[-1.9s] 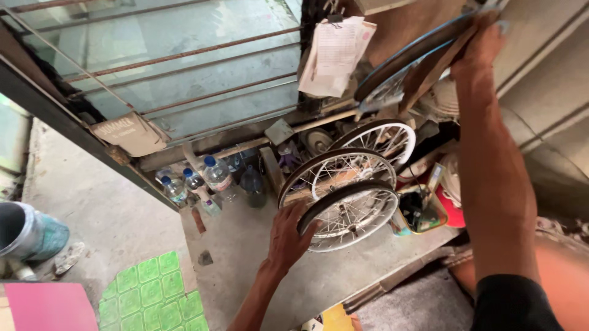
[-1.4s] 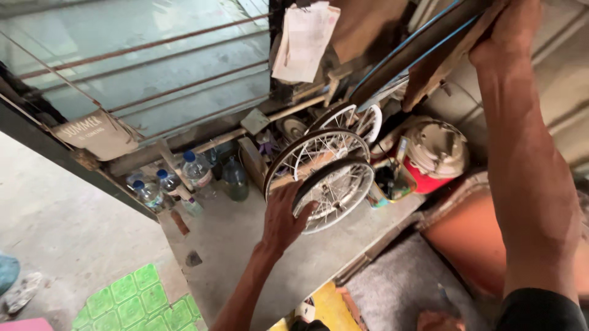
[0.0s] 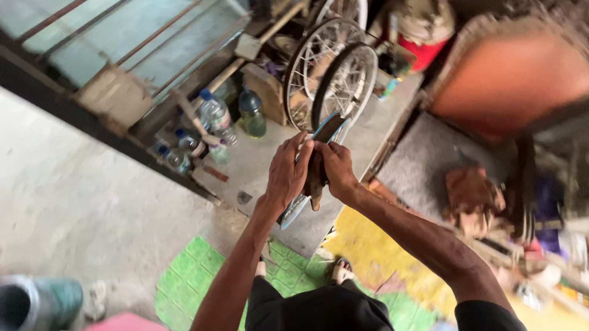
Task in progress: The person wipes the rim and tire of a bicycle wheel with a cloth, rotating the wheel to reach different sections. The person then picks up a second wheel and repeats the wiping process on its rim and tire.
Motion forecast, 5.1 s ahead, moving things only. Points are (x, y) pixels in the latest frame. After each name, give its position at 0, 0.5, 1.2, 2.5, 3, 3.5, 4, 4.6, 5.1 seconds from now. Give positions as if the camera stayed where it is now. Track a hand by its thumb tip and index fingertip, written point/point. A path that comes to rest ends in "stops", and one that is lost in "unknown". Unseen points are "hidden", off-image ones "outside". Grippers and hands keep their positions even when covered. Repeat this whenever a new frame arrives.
small blue-rimmed bicycle wheel: (311, 170) (304, 183) (307, 181) (304, 176) (306, 179) (302, 178) stops
small brown wiping cloth: (316, 182) (306, 196) (312, 234) (297, 235) (287, 260) (296, 229) (296, 225) (301, 229) (296, 226)
left hand: (308, 144)/(304, 132) (306, 161)/(308, 156) (306, 157)/(301, 165) (298, 157)/(297, 168) (299, 161)/(298, 174) (292, 161)/(292, 171) (287, 158)/(288, 169) (287, 157)/(287, 167) (283, 154)/(287, 161)
right hand: (320, 143)/(314, 151) (314, 167)/(309, 174) (320, 224)/(318, 225) (303, 217)/(304, 209) (290, 235)/(288, 228) (294, 218)/(297, 214) (294, 217)/(296, 216) (286, 224)/(289, 230) (287, 232)/(288, 229)

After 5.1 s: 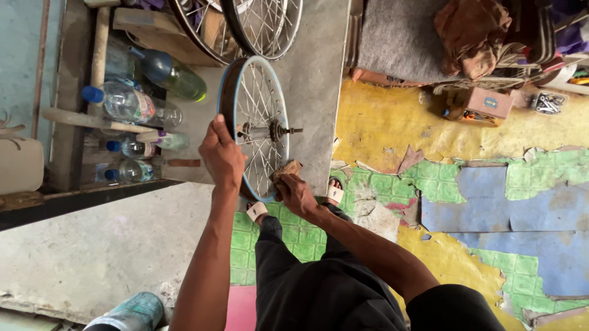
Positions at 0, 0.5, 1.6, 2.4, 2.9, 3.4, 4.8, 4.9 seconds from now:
small brown wiping cloth: (286, 173) (279, 155) (276, 191) (265, 150) (295, 158) (288, 209) (299, 184) (302, 176)
left hand: (220, 117)/(232, 118) (217, 120)/(230, 120) (227, 119)/(238, 125) (234, 120)/(245, 128) (229, 120)/(243, 124) (236, 121)/(245, 128) (266, 132)/(252, 127) (264, 133)/(248, 127)
right hand: (281, 183)/(280, 179) (281, 161)/(283, 151) (276, 190)/(267, 181) (268, 156)/(263, 143) (306, 159)/(303, 155) (290, 198)/(280, 195) (298, 160)/(294, 157) (302, 152)/(299, 145)

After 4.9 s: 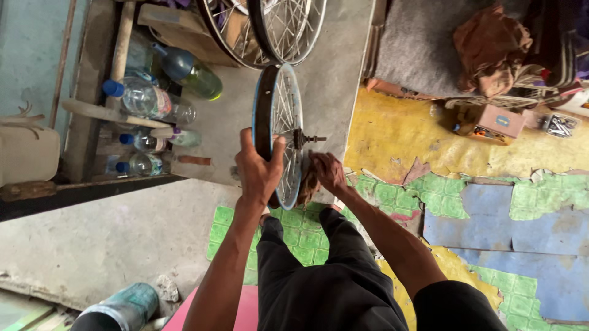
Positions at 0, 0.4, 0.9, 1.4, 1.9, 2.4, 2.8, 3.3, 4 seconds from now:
small blue-rimmed bicycle wheel: (279, 136) (289, 137) (287, 139) (283, 138) (282, 139) (282, 142) (287, 146) (288, 123) (292, 127)
small brown wiping cloth: (310, 182) (305, 184) (302, 194) (305, 181) (300, 199) (303, 221) (309, 199) (312, 189) (308, 190)
left hand: (280, 140)/(264, 132) (296, 149)/(277, 140) (293, 151)/(275, 145) (289, 149)/(272, 144) (287, 149)/(271, 144) (292, 152)/(274, 145) (299, 165)/(279, 156) (303, 147)/(270, 138) (287, 139)/(271, 133)
right hand: (312, 158)/(310, 151) (297, 166)/(293, 158) (300, 193)/(293, 187) (301, 172)/(294, 163) (300, 194)/(292, 189) (305, 201)/(297, 200) (294, 185)/(298, 183) (303, 152)/(305, 149) (303, 158)/(300, 146)

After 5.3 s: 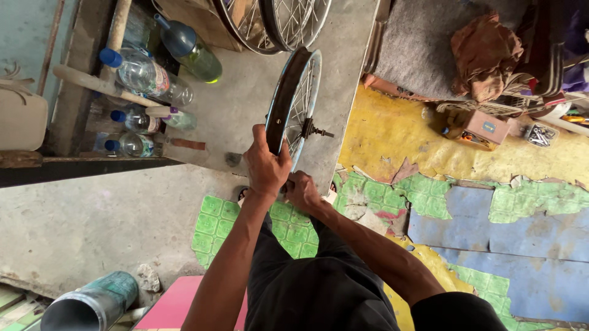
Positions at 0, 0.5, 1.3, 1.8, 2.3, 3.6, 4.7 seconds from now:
small blue-rimmed bicycle wheel: (294, 118) (291, 120) (294, 102) (295, 116) (301, 122) (298, 132) (299, 134)
small brown wiping cloth: (289, 189) (291, 192) (299, 173) (313, 153) (304, 174) (294, 179) (288, 205)
left hand: (285, 136)/(270, 130) (285, 137)/(271, 136) (310, 121)/(273, 105) (302, 95)/(280, 78) (313, 108)/(297, 89) (304, 125)/(290, 105) (308, 119)/(292, 100)
right hand: (288, 180)/(282, 186) (297, 174)/(293, 172) (302, 134)/(300, 133) (314, 145)/(308, 141) (295, 168)/(293, 167) (286, 177)/(289, 176) (292, 190)/(287, 188)

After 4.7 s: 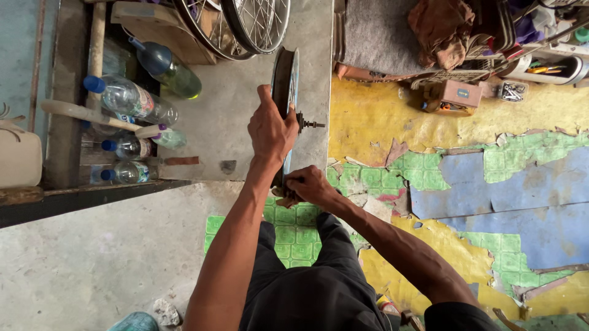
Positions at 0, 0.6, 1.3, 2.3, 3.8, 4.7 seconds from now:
small brown wiping cloth: (289, 197) (289, 179) (287, 122) (291, 142) (279, 164) (295, 102)
left hand: (291, 106)/(272, 90) (290, 103)/(264, 91) (274, 79)/(262, 79) (271, 95)/(267, 94) (258, 95)/(256, 94) (271, 98)/(268, 97)
right hand: (290, 181)/(285, 181) (288, 171)/(282, 164) (286, 115)/(282, 107) (284, 151)/(286, 149) (279, 172)/(278, 163) (288, 117)/(289, 109)

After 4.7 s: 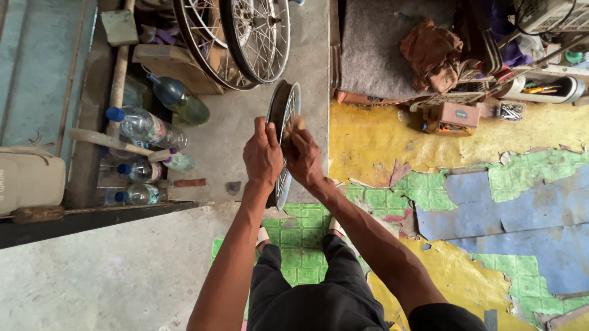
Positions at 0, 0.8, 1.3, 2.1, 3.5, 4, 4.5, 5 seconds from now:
small blue-rimmed bicycle wheel: (284, 144) (285, 149) (278, 154) (272, 149) (279, 154) (278, 143) stops
small brown wiping cloth: (294, 127) (299, 129) (291, 128) (278, 131) (293, 121) (288, 118) (284, 130) (286, 116)
left hand: (271, 124)/(269, 123) (271, 133)/(269, 129) (262, 149)/(260, 143) (263, 116)/(257, 116) (288, 141)/(268, 133) (276, 129)/(256, 116) (268, 130)/(248, 120) (272, 138)/(253, 126)
right hand: (288, 140)/(289, 133) (301, 126)/(300, 128) (289, 136)/(293, 133) (281, 145)/(280, 139) (287, 124)/(291, 123) (291, 123)/(290, 122) (282, 141)/(284, 139) (279, 117)/(287, 119)

